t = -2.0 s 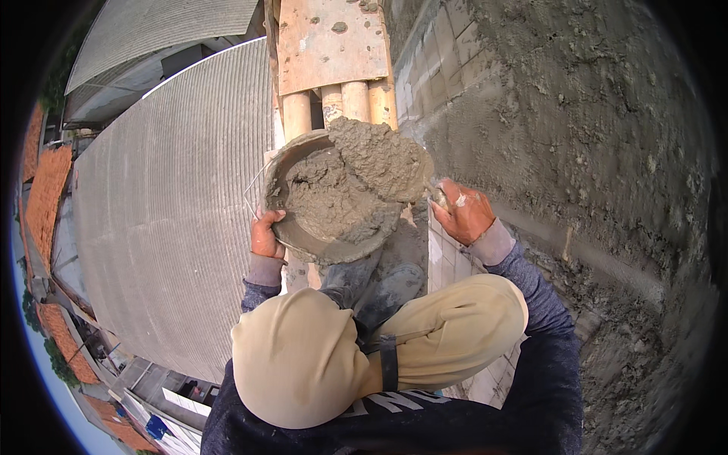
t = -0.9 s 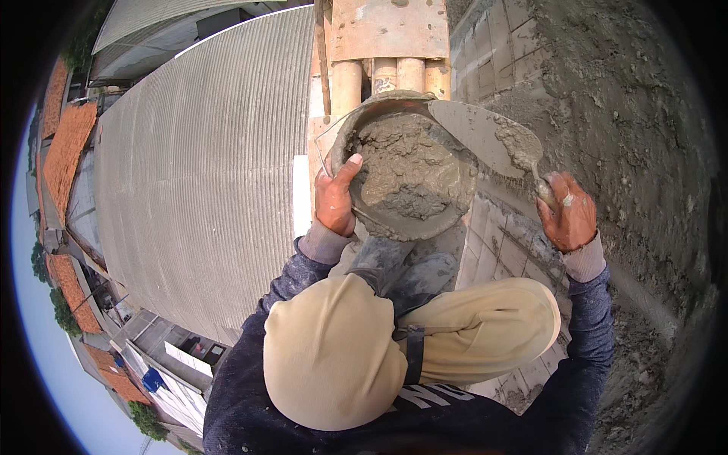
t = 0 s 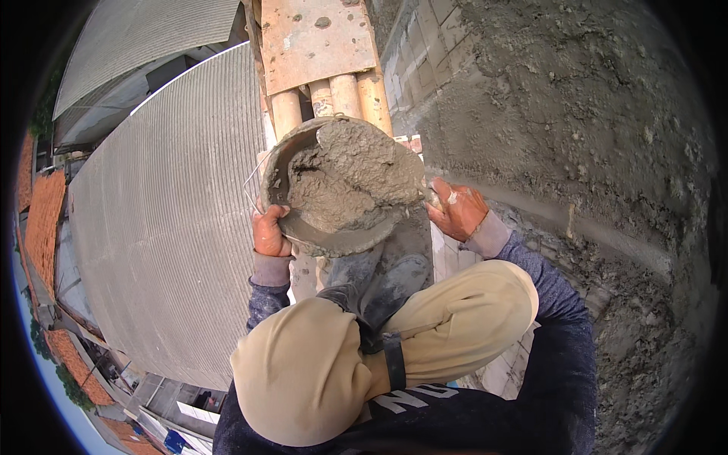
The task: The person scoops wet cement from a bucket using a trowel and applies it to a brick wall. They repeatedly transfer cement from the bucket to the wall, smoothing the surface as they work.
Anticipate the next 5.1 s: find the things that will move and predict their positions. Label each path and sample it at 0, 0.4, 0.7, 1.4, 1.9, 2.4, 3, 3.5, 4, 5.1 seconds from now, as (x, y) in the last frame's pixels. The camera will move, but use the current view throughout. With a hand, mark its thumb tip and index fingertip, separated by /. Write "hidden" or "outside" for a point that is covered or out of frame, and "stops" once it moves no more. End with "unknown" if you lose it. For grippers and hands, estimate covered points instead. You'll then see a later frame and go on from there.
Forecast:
white cement bucket: (332, 189) (327, 189) (331, 186) (369, 176) (329, 186) (326, 186) (326, 187) (321, 186) (332, 183) (359, 179)
steel trowel with wooden handle: (384, 168) (464, 122) (547, 148) (400, 205) (387, 197) (596, 213) (531, 160) (550, 169) (533, 162) (386, 175)
left hand: (284, 209)/(281, 184) (275, 217)/(270, 196) (280, 211)/(274, 188) (336, 169)/(323, 150) (276, 194)/(275, 185) (275, 197)/(267, 188) (273, 202)/(267, 189) (272, 202)/(268, 188) (282, 193)/(277, 181) (299, 171)/(304, 158)
right hand: (429, 206)/(433, 183) (491, 142)/(488, 149) (554, 192)/(560, 182) (432, 228)/(432, 211) (436, 233)/(438, 211) (589, 250)/(590, 246) (528, 193)/(540, 187) (549, 224)/(564, 211) (542, 203)/(551, 192) (435, 212)/(435, 186)

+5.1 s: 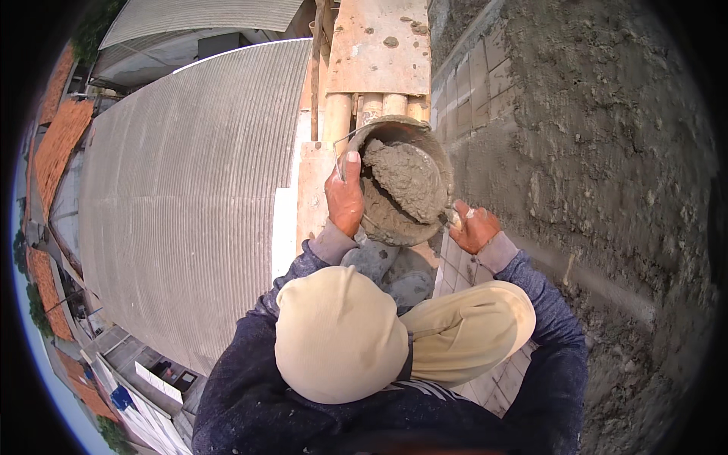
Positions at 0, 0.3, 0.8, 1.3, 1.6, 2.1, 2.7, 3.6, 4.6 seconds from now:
white cement bucket: (398, 181) (371, 176) (363, 179) (401, 179) (409, 177) (407, 175) (410, 176) (407, 174) (622, 275)
steel trowel with wooden handle: (416, 188) (400, 174) (659, 143) (465, 183) (431, 174) (428, 165) (419, 200) (422, 191) hidden
left hand: (351, 158)/(354, 151) (303, 159)/(323, 155) (321, 176)/(318, 165) (374, 170)/(358, 149) (387, 160)/(374, 139) (386, 154)/(375, 136) (388, 158)/(374, 137) (365, 190)/(367, 163) (522, 334)/(524, 310)
right hand: (452, 231)/(457, 208) (454, 222)/(455, 192) (641, 168)/(638, 167) (498, 230)/(503, 209) (458, 209)/(453, 188) (454, 202)/(446, 178) (432, 223)/(437, 205) (457, 244)/(462, 223) unknown

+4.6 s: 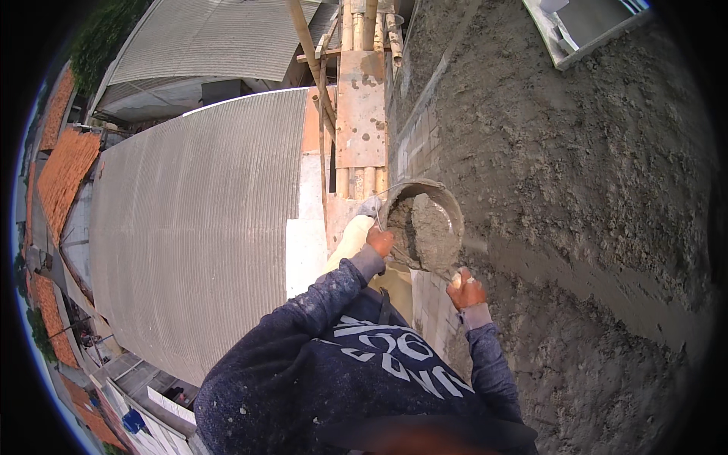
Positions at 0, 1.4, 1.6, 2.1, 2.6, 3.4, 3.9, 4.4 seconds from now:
white cement bucket: (421, 225) (309, 165) (354, 139) (422, 119) (415, 115) (295, 141) (342, 118) (418, 80)
steel trowel with wooden handle: (436, 241) (520, 178) (456, 158) (424, 161) (429, 139) (421, 76) (481, 122) (436, 106)
left hand: (389, 237)/(390, 234) (283, 188)/(280, 189) (322, 159)/(314, 152) (388, 126)/(395, 92) (382, 123)/(380, 103) (271, 158)/(262, 161) (311, 133)/(301, 132) (383, 92)/(389, 62)
right hand: (449, 286)/(461, 269) (523, 213)/(532, 208) (482, 197)/(486, 183) (421, 182)/(430, 168) (441, 177)/(451, 170) (445, 85)/(440, 96) (493, 157)/(501, 150) (457, 146)/(458, 129)

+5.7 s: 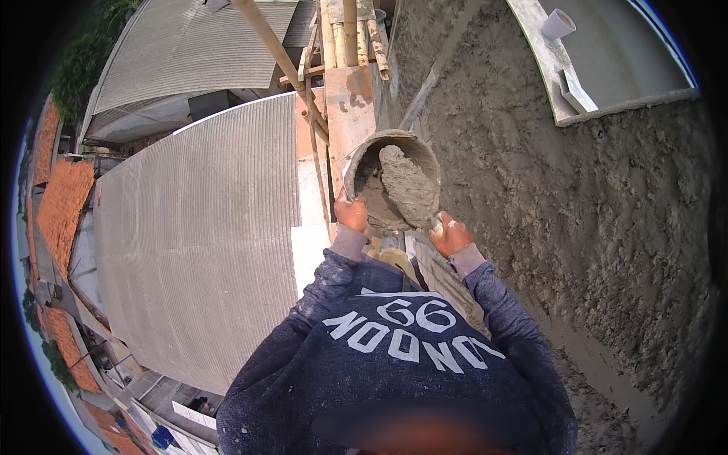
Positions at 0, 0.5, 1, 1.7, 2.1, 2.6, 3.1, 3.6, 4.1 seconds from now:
white cement bucket: (392, 180) (311, 178) (274, 180) (412, 84) (443, 102) (428, 107) (435, 106) (419, 99) (396, 108)
steel trowel with wooden handle: (413, 191) (313, 173) (499, 83) (462, 108) (423, 133) (458, 132) (460, 147) (415, 135) (415, 126)
left hand: (361, 198)/(354, 179) (292, 211)/(278, 200) (255, 204)/(247, 202) (377, 104)/(387, 70) (393, 107)/(403, 78) (391, 110)/(397, 83) (400, 109)/(416, 78) (382, 106)/(387, 79) (363, 120)/(358, 104)
right hand: (432, 235)/(439, 217) (348, 209)/(348, 187) (497, 108)/(496, 112) (476, 151)/(477, 133) (424, 157)/(430, 150) (470, 166)/(475, 165) (475, 179)/(475, 163) (422, 173)/(434, 161) (427, 164)/(436, 153)

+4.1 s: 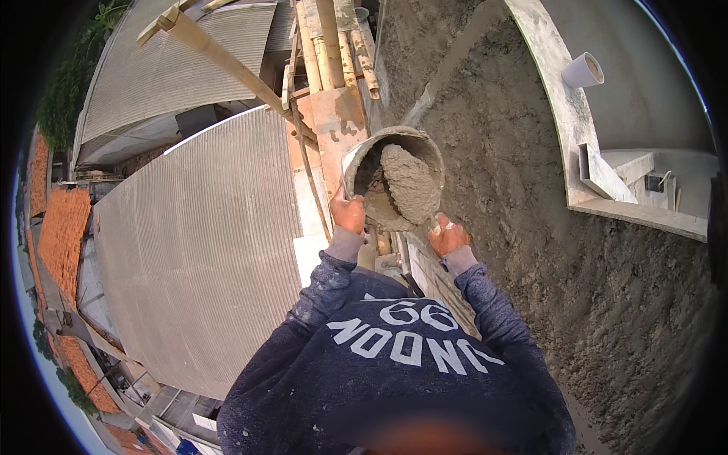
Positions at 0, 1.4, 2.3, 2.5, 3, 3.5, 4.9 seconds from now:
white cement bucket: (394, 179) (397, 174) (388, 184) (345, 195) (270, 233) (346, 182) (398, 166)
steel trowel with wooden handle: (414, 190) (465, 175) (401, 200) (354, 214) (459, 113) (474, 217) (408, 183)
left hand: (359, 199)/(352, 176) (363, 196)/(357, 158) (353, 211)/(344, 187) (317, 231)/(299, 217) (255, 273)/(234, 266) (317, 212)/(303, 195) (361, 191)/(350, 154)
right hand: (429, 234)/(437, 218) (475, 223)/(478, 207) (421, 245)/(429, 228) (390, 259)/(396, 240) (455, 179)/(455, 179) (474, 268)/(484, 254) (424, 227)/(431, 208)

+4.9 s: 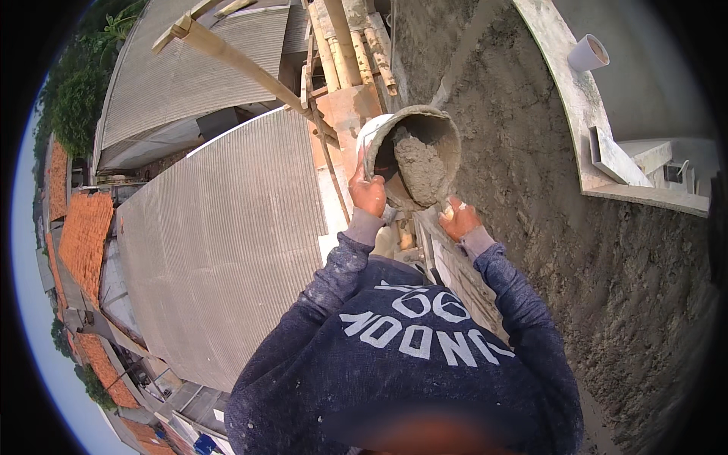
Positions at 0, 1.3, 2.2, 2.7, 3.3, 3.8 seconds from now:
white cement bucket: (412, 157) (340, 175) (457, 155) (467, 170) (459, 176) (462, 159)
steel trowel with wooden handle: (424, 174) (476, 214) (496, 134) (480, 176) (505, 171) (491, 160)
left hand: (377, 182)/(365, 147) (318, 205)/(309, 201) (404, 159)/(410, 132) (417, 163)/(433, 120) (424, 168)/(427, 134) (431, 155)/(438, 126)
right hand: (441, 217)/(448, 198) (477, 251)/(489, 244) (495, 183)/(500, 172) (490, 225)/(497, 201) (497, 222)/(501, 199) (487, 207)/(495, 187)

